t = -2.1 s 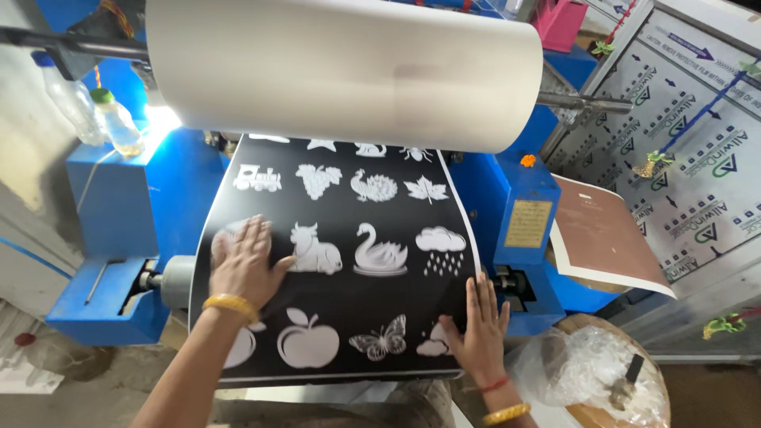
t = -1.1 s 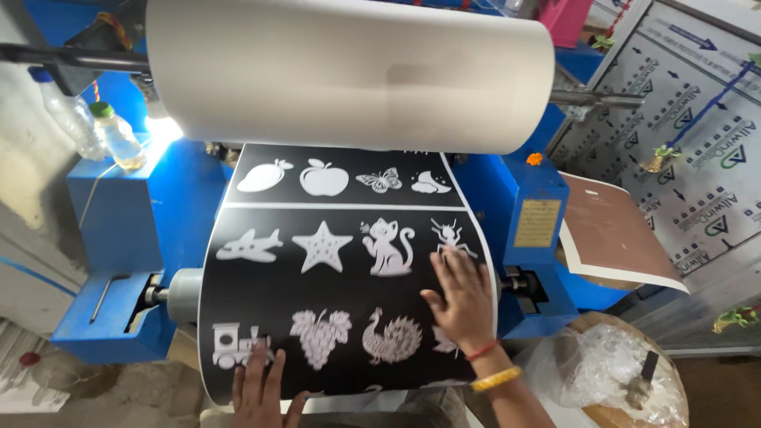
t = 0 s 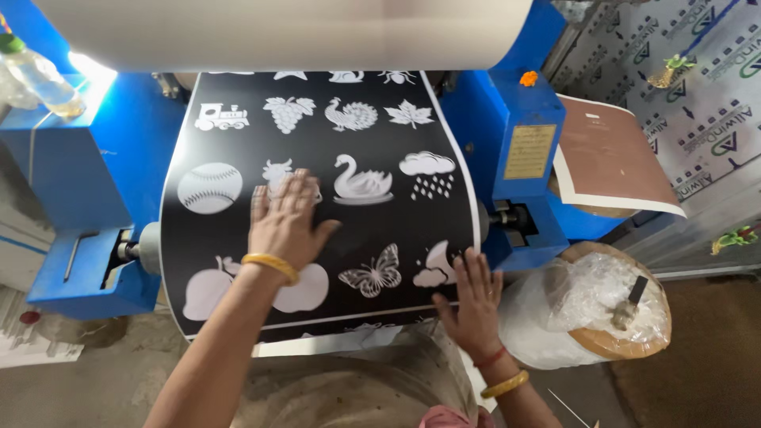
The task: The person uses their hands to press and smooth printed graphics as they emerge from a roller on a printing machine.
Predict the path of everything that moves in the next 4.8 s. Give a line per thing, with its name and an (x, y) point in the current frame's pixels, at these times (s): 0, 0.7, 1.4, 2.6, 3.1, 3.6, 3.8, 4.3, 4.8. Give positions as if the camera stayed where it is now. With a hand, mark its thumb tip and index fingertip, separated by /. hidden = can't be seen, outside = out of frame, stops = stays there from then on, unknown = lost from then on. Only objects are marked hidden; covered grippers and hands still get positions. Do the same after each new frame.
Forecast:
black printed sheet with white pictures: (319, 202) (335, 207) (328, 208) (333, 204) (333, 211) (337, 201) (339, 208) (325, 209) (325, 203)
left hand: (335, 221)/(309, 177) (255, 346)/(216, 316) (268, 330)/(241, 296) (300, 203)/(272, 166) (241, 315)/(208, 287) (232, 349)/(206, 324) (234, 345)/(210, 318) (325, 287)/(297, 241) (411, 168)/(391, 135)
right hand: (438, 294)/(460, 257) (348, 253)/(361, 206) (397, 189)/(407, 155) (446, 282)/(464, 246) (407, 222)/(419, 186) (267, 238)/(258, 182) (329, 175)/(339, 135) (457, 205)/(484, 170) (434, 270)/(458, 229)

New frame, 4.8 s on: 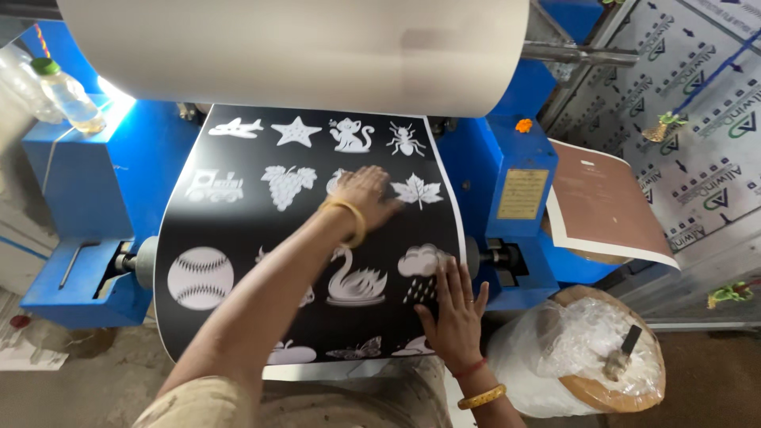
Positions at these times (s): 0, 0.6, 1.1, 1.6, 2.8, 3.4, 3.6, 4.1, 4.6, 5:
black printed sheet with white pictures: (315, 232) (324, 226) (348, 256) (330, 250) (322, 230) (325, 234) (328, 232) (319, 225) (321, 235) (308, 232)
left hand: (401, 203)/(384, 171) (219, 245)/(172, 214) (203, 364)/(146, 334) (220, 351)/(174, 318) (291, 205)/(260, 175) (216, 356)/(178, 324) (219, 375)/(183, 347) (225, 361)/(196, 329) (335, 287)/(329, 243) (439, 270)/(435, 223)
right hand: (418, 304)/(443, 265) (349, 238)/(366, 195) (248, 290)/(238, 236) (422, 178)/(428, 169) (437, 304)/(454, 267) (259, 356)/(241, 304) (219, 324)/(196, 273) (370, 201)/(380, 176) (456, 300)/(489, 269) (441, 329)/(484, 294)

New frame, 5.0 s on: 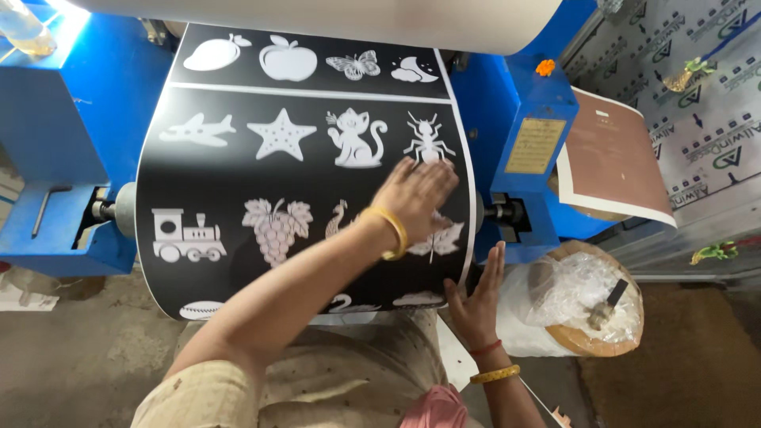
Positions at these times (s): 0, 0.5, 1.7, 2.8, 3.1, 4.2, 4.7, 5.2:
black printed sheet with white pictures: (309, 172) (329, 169) (322, 186) (334, 181) (329, 180) (317, 179) (318, 180) (329, 172)
left hand: (450, 221)/(449, 169) (222, 165)/(182, 127) (254, 275)/(229, 236) (238, 146)/(199, 111) (218, 232)/(171, 189) (396, 254)/(392, 196) (330, 134)/(306, 96) (213, 216)/(153, 171)
right hand: (446, 280)/(495, 247) (402, 263)/(420, 221) (448, 168)/(461, 141) (442, 259)/(465, 225) (329, 224)/(340, 165) (452, 215)/(487, 185) (436, 254)/(470, 219) (311, 254)/(305, 207)

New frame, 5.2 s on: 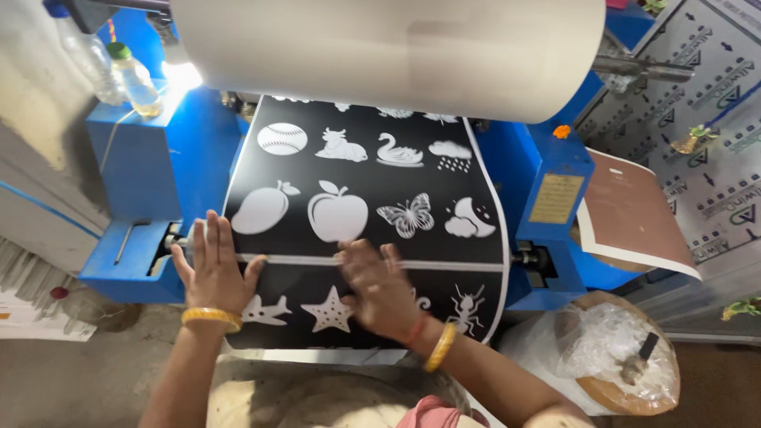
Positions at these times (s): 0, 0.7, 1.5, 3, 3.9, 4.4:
left hand: (262, 261)/(220, 221) (287, 301)/(252, 258) (443, 248)/(429, 199) (344, 296)/(333, 257) (294, 209)/(269, 177) (257, 300)/(216, 261)
right hand: (345, 299)/(344, 255) (419, 203)/(435, 176) (471, 323)/(494, 291) (472, 249)/(493, 220) (445, 311)/(466, 277) (313, 323)/(303, 274)

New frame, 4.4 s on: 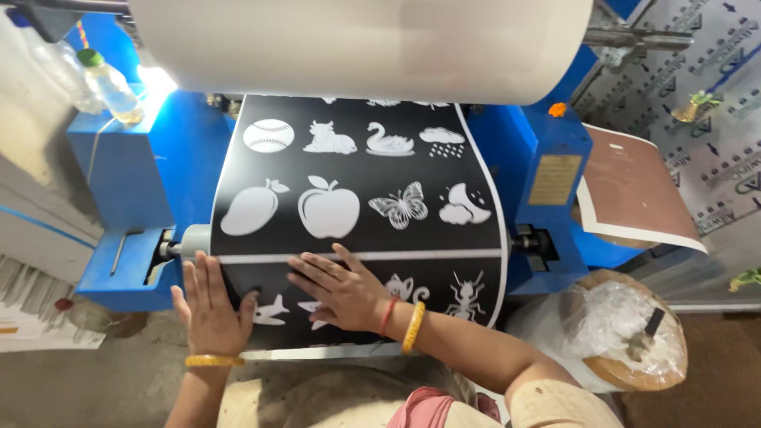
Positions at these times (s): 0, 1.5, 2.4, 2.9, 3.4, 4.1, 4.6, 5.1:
left hand: (255, 296)/(210, 261) (332, 209)/(298, 173) (256, 338)/(222, 308) (421, 323)/(415, 271) (377, 223)/(355, 180) (277, 325)/(250, 294) (276, 328)/(254, 297) (469, 312)/(472, 260)
right hand: (313, 315)/(298, 267) (472, 289)/(497, 254) (382, 254)/(393, 207) (477, 269)/(508, 238) (469, 299)/(488, 263) (313, 316)/(305, 264) (442, 208)/(456, 181) (482, 290)/(508, 259)

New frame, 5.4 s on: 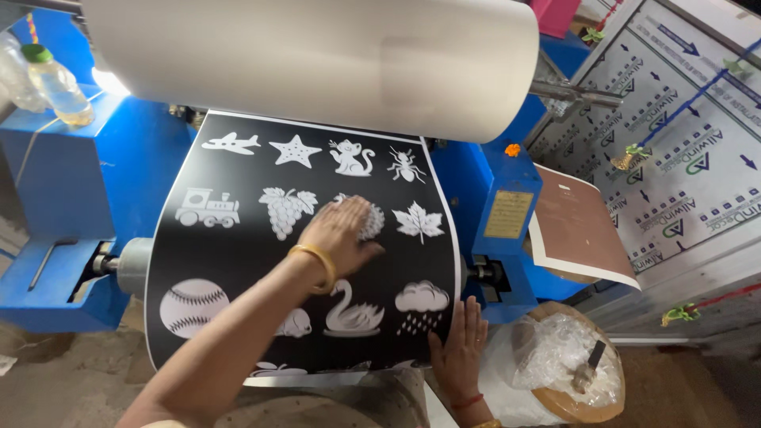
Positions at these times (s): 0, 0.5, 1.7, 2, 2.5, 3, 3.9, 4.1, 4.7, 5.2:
black printed sheet with white pictures: (307, 240) (315, 245) (310, 240) (310, 241) (318, 244) (322, 244) (313, 235) (311, 238) (317, 244) (321, 246)
left hand: (379, 249)/(364, 204) (212, 282)/(171, 238) (401, 344)/(409, 295) (390, 275)/(387, 229) (225, 280)/(199, 240) (194, 356)/(173, 322) (416, 328)/(422, 284) (389, 280)/(389, 232) (218, 301)/(192, 260) (182, 353)/(162, 323)
right hand: (432, 333)/(461, 302) (329, 298)/(339, 252) (439, 308)/(469, 278) (434, 325)/(465, 292) (350, 295)/(361, 252) (247, 270)/(254, 216) (435, 312)/(457, 279) (431, 322)/(453, 287) (315, 313)/(321, 265) (284, 239)/(297, 196)

